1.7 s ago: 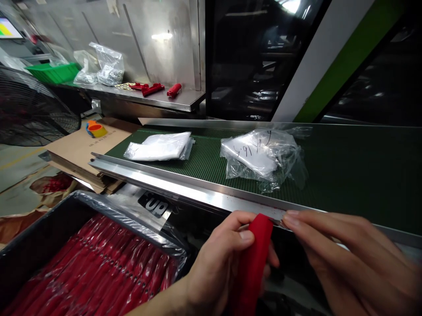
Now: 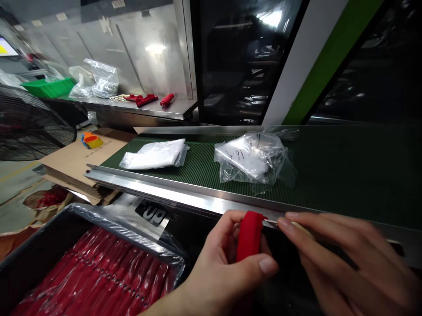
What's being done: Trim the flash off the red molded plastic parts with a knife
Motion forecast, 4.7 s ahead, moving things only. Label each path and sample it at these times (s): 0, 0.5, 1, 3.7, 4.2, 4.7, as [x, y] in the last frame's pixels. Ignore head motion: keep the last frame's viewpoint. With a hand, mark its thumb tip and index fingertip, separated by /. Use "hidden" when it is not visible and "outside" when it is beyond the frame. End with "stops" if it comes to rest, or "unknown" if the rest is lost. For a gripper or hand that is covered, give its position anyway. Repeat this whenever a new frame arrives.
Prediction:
red molded plastic part: [247, 259] [249, 270] [256, 270] [259, 268] [219, 229] [201, 239]
small trimming knife: [297, 228] [299, 236] [295, 236] hidden hidden hidden
left hand: [278, 264]/[260, 234] [269, 252]/[271, 235] [266, 251]/[281, 241] [267, 244]/[272, 236] [212, 199]/[224, 197] [209, 214]/[211, 209]
right hand: [307, 245]/[282, 227] [314, 254]/[289, 237] [314, 256]/[291, 237] unknown

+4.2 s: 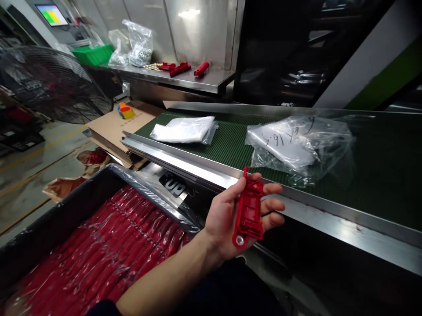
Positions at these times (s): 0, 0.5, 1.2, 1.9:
red molded plastic part: [249, 209] [228, 214] [224, 213] [252, 200]
small clear plastic bag: hidden hidden [298, 138] [303, 165]
left hand: [245, 178]/[262, 178] [241, 192]/[241, 187] [240, 207]/[237, 199] [291, 180]/[264, 173]

